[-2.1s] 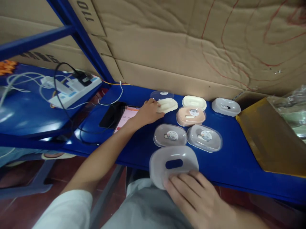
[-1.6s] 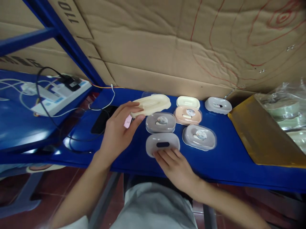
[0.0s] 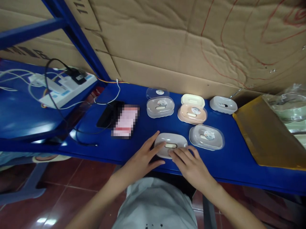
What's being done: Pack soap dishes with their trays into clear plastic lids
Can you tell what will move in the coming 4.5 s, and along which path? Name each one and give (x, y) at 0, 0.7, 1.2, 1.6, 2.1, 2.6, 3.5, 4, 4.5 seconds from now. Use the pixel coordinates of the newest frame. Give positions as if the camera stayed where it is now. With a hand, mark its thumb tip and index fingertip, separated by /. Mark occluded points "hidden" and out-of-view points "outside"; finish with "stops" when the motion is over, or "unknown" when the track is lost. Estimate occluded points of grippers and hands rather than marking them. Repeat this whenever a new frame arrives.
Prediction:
gray soap dish: (171, 145) (173, 148) (173, 148) (170, 148) (165, 149) (166, 149) (156, 116) (152, 115) (152, 115)
clear plastic lid: (158, 92) (153, 92) (142, 85) (168, 143) (166, 146) (166, 146) (157, 113) (153, 112) (153, 112)
gray soap dish: (207, 138) (207, 138) (207, 138) (207, 138) (207, 138) (207, 138) (184, 130) (186, 130) (181, 115)
clear plastic lid: (208, 135) (208, 135) (208, 135) (208, 135) (208, 135) (208, 135) (185, 127) (186, 127) (181, 112)
cream soap tray: (193, 101) (193, 101) (193, 101) (193, 101) (193, 101) (193, 101) (193, 101) (202, 102) (200, 138)
left hand: (161, 160)/(167, 144) (162, 161)/(166, 145) (162, 161)/(163, 139) (162, 160)/(157, 133) (160, 157)/(160, 134) (160, 157)/(163, 137) (164, 129)/(172, 119) (180, 140)/(184, 131) (180, 134)/(187, 125)
right hand: (179, 162)/(168, 154) (149, 98)/(147, 91) (145, 96)/(137, 80) (173, 155)/(163, 136) (168, 158)/(161, 142) (166, 158)/(161, 142) (185, 137)/(190, 120) (207, 114)/(202, 112) (212, 154)/(206, 147)

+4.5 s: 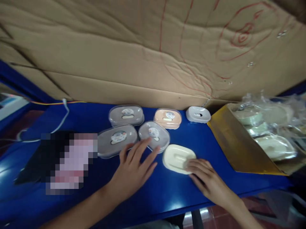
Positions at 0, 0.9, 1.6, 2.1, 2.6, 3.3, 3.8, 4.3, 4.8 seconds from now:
gray soap dish: (117, 141) (117, 141) (117, 141) (117, 141) (117, 141) (117, 141) (125, 139) (137, 153) (141, 152)
clear plastic lid: (118, 138) (118, 138) (118, 138) (118, 138) (118, 138) (118, 138) (123, 136) (137, 147) (136, 140)
gray soap dish: (154, 137) (153, 130) (153, 130) (153, 130) (153, 130) (153, 130) (153, 130) (154, 131) (167, 137)
clear plastic lid: (154, 134) (152, 127) (152, 127) (152, 127) (152, 127) (152, 127) (152, 127) (154, 127) (167, 132)
gray soap dish: (198, 114) (179, 147) (163, 163) (163, 165) (163, 164) (162, 164) (198, 134) (201, 129) (201, 129)
cream soap tray: (179, 159) (164, 163) (163, 162) (161, 163) hidden hidden hidden hidden hidden
clear plastic lid: hidden (191, 117) (191, 117) (192, 131) (164, 161) (161, 161) (198, 132) (202, 126) (202, 126)
left hand: (155, 162)/(162, 149) (160, 177)/(161, 153) (155, 177)/(159, 157) (147, 178)/(158, 155) (158, 184)/(155, 146) (162, 182)/(159, 148) (129, 144)/(126, 131) (138, 159)/(140, 141) (140, 153)/(147, 140)
right hand: (194, 176)/(187, 170) (182, 161)/(175, 148) (174, 175)/(165, 166) (191, 137)/(194, 122) (171, 183)/(168, 147) (165, 180)/(159, 154) (198, 144)/(200, 125) (158, 150)/(159, 129) (178, 148)/(175, 133)

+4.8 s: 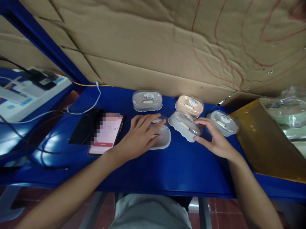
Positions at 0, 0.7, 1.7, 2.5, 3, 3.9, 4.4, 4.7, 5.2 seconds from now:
gray soap dish: (159, 136) (148, 134) (162, 137) (163, 129) (155, 118) (151, 119) stops
clear plastic lid: (155, 124) (155, 123) (132, 122) stops
clear plastic lid: (148, 97) (148, 97) (148, 97) (148, 97) (148, 97) (148, 97) (148, 97) (148, 97) (144, 92)
gray soap dish: (185, 126) (184, 126) (182, 130) (187, 125) (186, 124) (182, 133) stops
clear plastic lid: (186, 121) (185, 120) (187, 118) (175, 107) stops
gray soap dish: (223, 123) (223, 123) (223, 123) (223, 123) (223, 123) (223, 123) (204, 124) (212, 136) (212, 136)
clear plastic lid: (224, 120) (224, 120) (224, 120) (224, 120) (224, 120) (215, 112) stops
clear plastic lid: (191, 103) (191, 103) (191, 103) (191, 103) (191, 103) (191, 103) (191, 103) (191, 103) (201, 102)
left hand: (160, 136)/(166, 126) (165, 154)/(176, 141) (165, 146)/(164, 139) (163, 142)/(168, 135) (154, 130)/(162, 123) (160, 139)/(167, 134) (161, 139)/(167, 136) (143, 105)/(149, 98) (147, 95)/(143, 90)
right hand: (195, 137)/(194, 123) (193, 138)/(196, 126) (195, 130)/(194, 119) (195, 136)/(189, 126) (193, 135)/(188, 127) (215, 121)/(214, 117) (206, 133)/(204, 123) (207, 120)/(204, 114) (199, 105)/(197, 99)

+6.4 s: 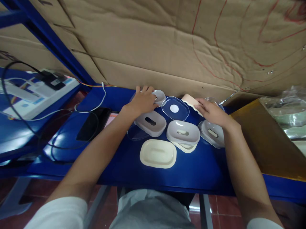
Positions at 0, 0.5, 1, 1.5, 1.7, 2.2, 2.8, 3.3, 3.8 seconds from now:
cream soap tray: (158, 154) (158, 154) (158, 154) (158, 154) (162, 152) (158, 157) (160, 163) (161, 158) (161, 154)
gray soap dish: (158, 98) (167, 87) (178, 106) (176, 104) stops
gray soap dish: (183, 132) (183, 132) (183, 132) (183, 132) (183, 132) (183, 132) (183, 132) (166, 155) (163, 155)
gray soap dish: (212, 134) (212, 134) (212, 132) (219, 125) (227, 123) (221, 119) (227, 122) stops
peach soap dish: (192, 103) (200, 101) (207, 103) stops
left hand: (157, 104)/(156, 101) (166, 90)/(163, 94) (177, 114)/(182, 110) (173, 155)/(188, 147) (157, 169)/(167, 162) (155, 172)/(163, 174) (156, 172)/(156, 150) (156, 171)/(156, 149) (150, 170)/(153, 156)
right hand: (195, 106)/(192, 103) (203, 100)/(200, 95) (208, 128)/(209, 127) (220, 131)/(216, 123) (231, 128)/(227, 120) (223, 127)/(221, 116) (185, 143)/(182, 136) (164, 174)/(162, 166) (170, 174)/(166, 159)

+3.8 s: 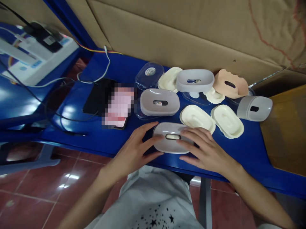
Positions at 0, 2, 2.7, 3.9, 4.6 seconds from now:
clear plastic lid: (140, 110) (157, 136) (173, 138) (174, 133) (154, 119)
gray soap dish: (173, 137) (174, 141) (173, 140) (174, 136) (154, 122)
left hand: (159, 151)/(163, 138) (155, 148)/(147, 120) (162, 154)/(167, 134) (168, 148)/(176, 127) (148, 131)/(153, 111)
right hand: (181, 157)/(178, 142) (189, 150)/(194, 132) (185, 152)/(179, 136) (184, 149)/(189, 132) (194, 133)/(190, 123)

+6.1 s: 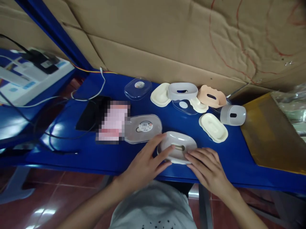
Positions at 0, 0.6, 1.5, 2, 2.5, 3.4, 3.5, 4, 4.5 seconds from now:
gray soap dish: (177, 148) (177, 151) (180, 152) (180, 153) (179, 154) (179, 154) (178, 155) (179, 154) (180, 140)
clear plastic lid: (185, 106) (185, 106) (180, 147) (181, 149) (180, 151) (180, 151) (179, 152) (180, 151) (181, 136)
left hand: (168, 160)/(173, 148) (169, 163)/(171, 154) (170, 163)/(176, 146) (169, 165)/(174, 143) (169, 164)/(174, 143) (169, 167)/(173, 144) (169, 167)/(174, 144) (169, 167)/(174, 144) (168, 160)/(177, 151)
right hand: (192, 164)/(187, 155) (189, 162)/(183, 151) (198, 138)/(191, 132) (185, 167)/(184, 149) (184, 169)/(178, 153) (183, 171)/(176, 156) (180, 172)/(173, 158) (179, 169)/(173, 157) (186, 126)/(177, 115)

